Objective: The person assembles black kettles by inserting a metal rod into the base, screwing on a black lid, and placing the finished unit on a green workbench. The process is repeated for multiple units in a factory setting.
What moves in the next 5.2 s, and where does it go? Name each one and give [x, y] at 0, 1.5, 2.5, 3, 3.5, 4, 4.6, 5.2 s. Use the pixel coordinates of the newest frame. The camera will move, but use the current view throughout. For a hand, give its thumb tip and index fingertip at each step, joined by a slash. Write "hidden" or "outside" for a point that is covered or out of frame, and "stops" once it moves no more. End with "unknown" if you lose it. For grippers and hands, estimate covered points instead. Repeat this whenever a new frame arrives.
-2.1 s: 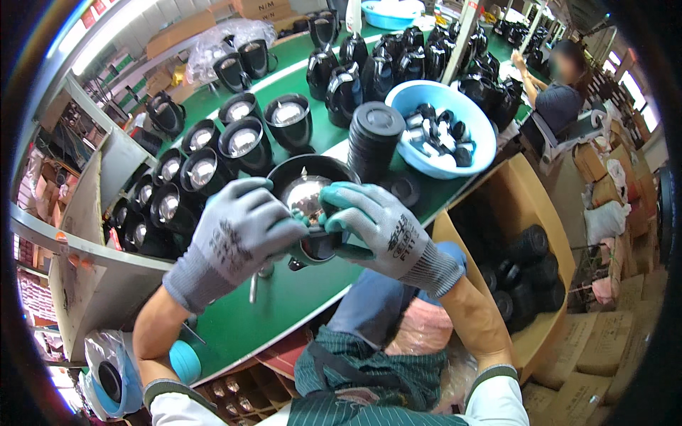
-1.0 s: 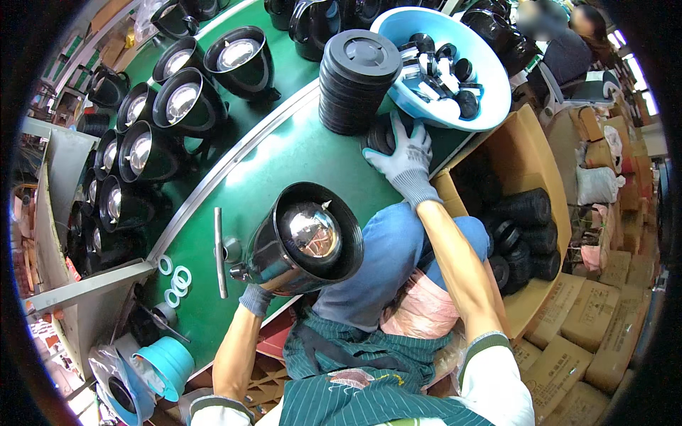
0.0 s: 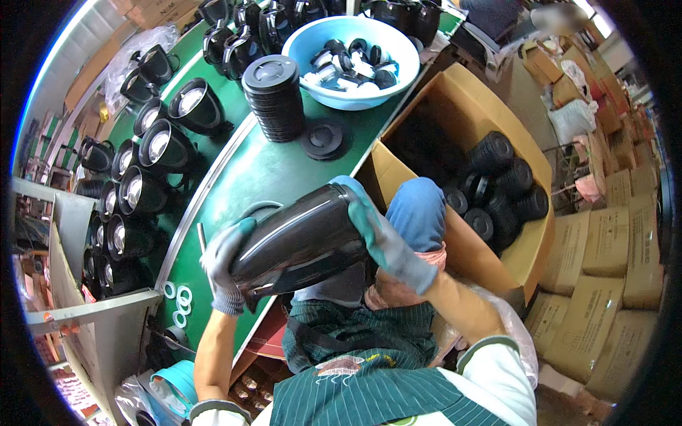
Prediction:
black kettle body: [298, 243] [314, 257] [307, 280] [319, 264] [324, 254] [320, 260] [321, 266] [323, 267]
black round lid: [352, 213] [361, 240] [331, 297] [363, 251] [379, 231] [377, 246] [396, 244] [398, 242]
left hand: [260, 248]/[247, 227] [262, 259]/[259, 239] [304, 266]/[304, 250] [281, 268]/[273, 251] [271, 261]/[260, 237] [283, 265]/[273, 236] [265, 268]/[256, 245] [277, 274]/[267, 247]
right hand: [353, 236]/[350, 185] [368, 266]/[350, 193] [326, 328]/[316, 259] [366, 243]/[350, 199] [362, 249]/[364, 197] [365, 287]/[365, 202] [365, 298]/[369, 216] [374, 252]/[369, 217]

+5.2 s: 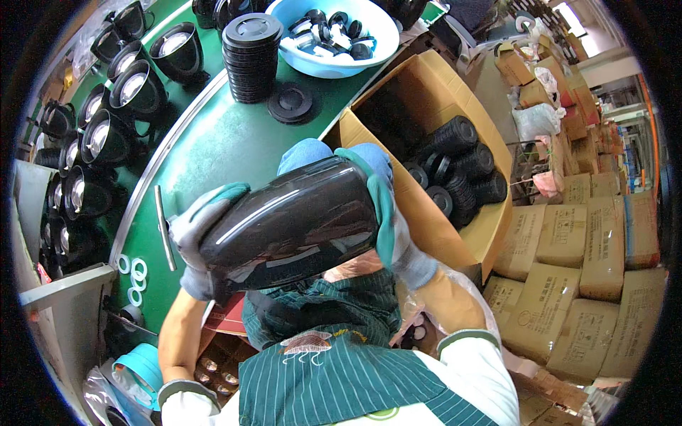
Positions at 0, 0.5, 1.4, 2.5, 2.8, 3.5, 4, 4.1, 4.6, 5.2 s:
black kettle body: [290, 227] [361, 245] [315, 274] [315, 274] [315, 274] [315, 274] [315, 274] [315, 274] [335, 265] [192, 112]
black round lid: [371, 200] [365, 206] [321, 253] [321, 253] [321, 253] [321, 253] [321, 253] [321, 253] [332, 238] [250, 59]
metal T-handle wrench: [165, 228] [165, 228] [330, 208] [342, 220] [352, 193] [334, 196] [330, 235] [331, 225] [162, 219] hidden
left hand: [248, 225]/[240, 193] [270, 264]/[279, 232] [315, 239]/[319, 192] [418, 206]/[415, 214] [336, 217]/[330, 193] [344, 239]/[319, 194] [308, 263]/[336, 212] [312, 253]/[338, 202] [174, 225]/[156, 221] [174, 156]/[146, 143]
right hand: [350, 206]/[344, 171] [355, 210]/[367, 176] [385, 189]/[358, 169] [280, 309]/[287, 299] [291, 305]/[295, 277] [350, 160]/[339, 169] [405, 225]/[390, 256] [402, 215]/[381, 226] [337, 294]/[339, 247] [294, 117]/[268, 114]

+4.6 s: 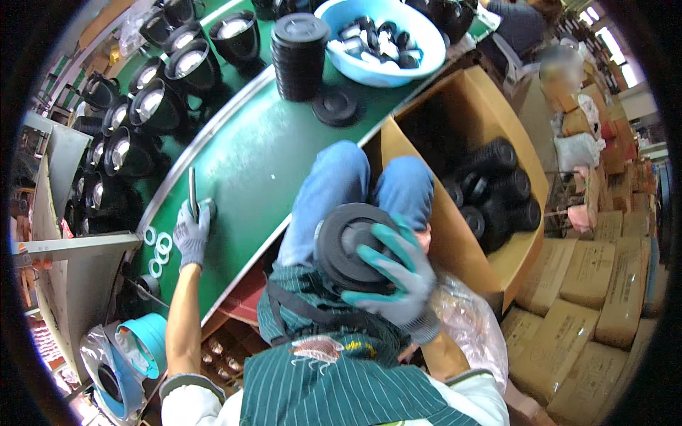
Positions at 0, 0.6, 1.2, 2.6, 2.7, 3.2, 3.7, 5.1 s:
black kettle body: [357, 272] [237, 105] [239, 16] [245, 10] stops
black round lid: [357, 245] [297, 59] hidden hidden hidden hidden hidden hidden
black kettle body: [235, 38] [235, 38] [235, 38] [281, 172] [275, 180] [256, 205] [266, 198] [292, 220]
black round lid: [299, 29] [299, 29] [299, 29] [299, 29] [299, 29] [295, 28] [267, 119] [369, 217]
left hand: [205, 208]/[189, 201] [214, 143]/[188, 127] [231, 20]/[227, 7] [216, 225]/[194, 176] [234, 224]/[208, 183] [257, 213]/[256, 197] [277, 217]/[282, 201] [254, 195]/[252, 178]
right hand: [352, 300]/[362, 254] [335, 121]/[311, 115] [355, 169]/[309, 153] [311, 205]/[324, 164] [303, 209]/[319, 168] [281, 64]/[319, 11] [281, 189]/[260, 95] [385, 246]/[384, 198]

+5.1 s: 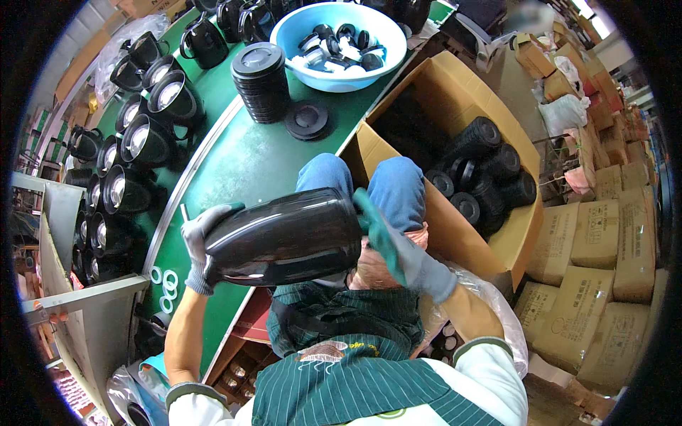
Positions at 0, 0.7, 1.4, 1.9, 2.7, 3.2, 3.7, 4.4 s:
metal T-handle wrench: [185, 216] [185, 216] [185, 216] [185, 216] [185, 216] [333, 219] [331, 222] [328, 226]
black kettle body: [281, 241] [279, 252] [280, 240] [288, 240] [368, 274] [339, 281] stops
black round lid: [352, 226] [329, 234] [348, 224] [357, 226] [371, 241] [337, 258] stops
left hand: [238, 226]/[234, 209] [246, 242]/[247, 229] [239, 234]/[235, 216] [247, 232]/[243, 210] [237, 237]/[220, 216] [317, 257]/[324, 207] [398, 285]/[375, 207] [338, 195]/[354, 178]
right hand: [370, 252]/[364, 204] [348, 290]/[339, 198] [348, 268]/[352, 199] [357, 277]/[361, 201] [364, 261]/[353, 215] [418, 208]/[364, 173] [333, 205]/[317, 186] [388, 321]/[380, 303]

